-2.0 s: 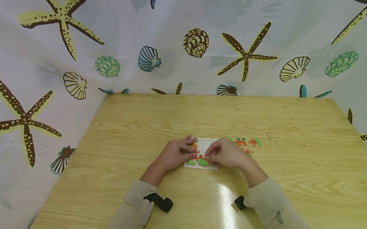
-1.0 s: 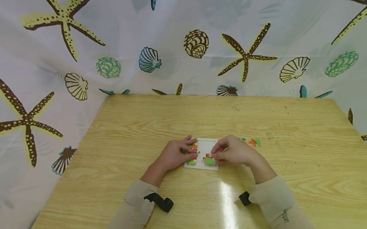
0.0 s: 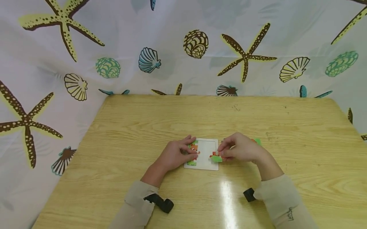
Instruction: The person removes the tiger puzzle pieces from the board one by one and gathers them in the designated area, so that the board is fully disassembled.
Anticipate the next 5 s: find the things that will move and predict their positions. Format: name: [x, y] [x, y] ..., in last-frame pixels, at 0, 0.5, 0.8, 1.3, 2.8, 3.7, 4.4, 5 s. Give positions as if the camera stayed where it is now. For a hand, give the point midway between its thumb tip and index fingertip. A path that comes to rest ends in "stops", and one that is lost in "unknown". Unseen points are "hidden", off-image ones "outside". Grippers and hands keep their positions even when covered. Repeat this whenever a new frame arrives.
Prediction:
green and orange puzzle edge piece: [216, 157] [217, 157] [219, 156] [222, 154] [232, 150] [240, 149] [245, 148] [249, 148]
right hand: [207, 150] [209, 149] [210, 148] [213, 147] [221, 142] [228, 141] [233, 141] [235, 141]

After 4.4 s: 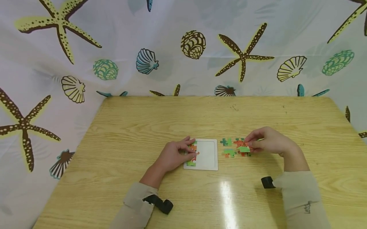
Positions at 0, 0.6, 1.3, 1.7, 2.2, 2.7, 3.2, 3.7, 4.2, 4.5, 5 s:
green and orange puzzle edge piece: [244, 148] [248, 148] [254, 149] [256, 148] [260, 149] [261, 150] stops
right hand: [231, 141] [234, 141] [238, 140] [241, 140] [243, 140] [244, 142] [244, 144] [244, 145] [245, 146] [244, 145] [241, 141]

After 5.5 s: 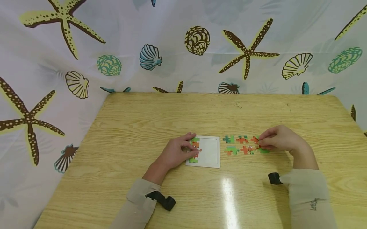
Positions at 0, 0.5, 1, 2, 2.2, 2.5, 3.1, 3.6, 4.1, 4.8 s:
right hand: [241, 139] [238, 139] [234, 138] [229, 137] [228, 136] [225, 135] [217, 135] [211, 134] [203, 136] [196, 134]

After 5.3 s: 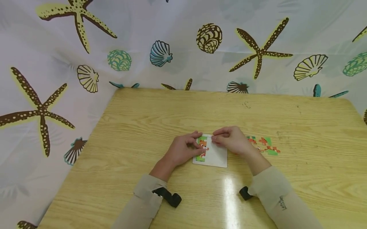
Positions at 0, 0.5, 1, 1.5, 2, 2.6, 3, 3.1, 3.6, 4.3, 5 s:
right hand: [201, 134] [197, 134] [197, 133] [195, 132] [195, 131] [193, 133] [192, 135] [191, 135] [193, 134] [195, 133] [198, 134]

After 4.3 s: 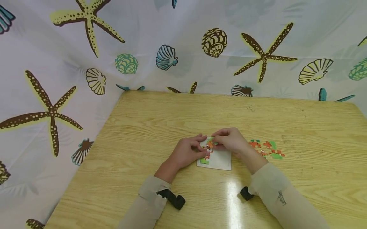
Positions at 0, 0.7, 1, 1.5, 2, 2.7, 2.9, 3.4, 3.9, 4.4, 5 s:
green and orange puzzle corner piece: [211, 142] [213, 144] [214, 144] [216, 145] [218, 148] [222, 150] [222, 151] [225, 155] [227, 157] [230, 159] [236, 163]
right hand: [200, 136] [202, 137] [203, 137] [205, 137] [208, 141] [211, 144] [212, 145] [215, 148] [217, 150] [220, 152] [226, 154]

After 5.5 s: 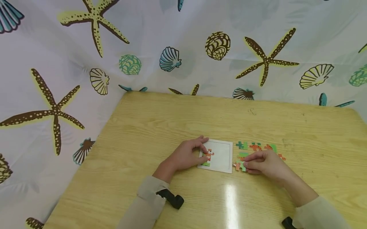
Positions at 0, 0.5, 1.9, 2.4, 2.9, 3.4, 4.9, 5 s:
right hand: [228, 158] [230, 159] [232, 160] [229, 155] [222, 155] [215, 155] [202, 150] [202, 149]

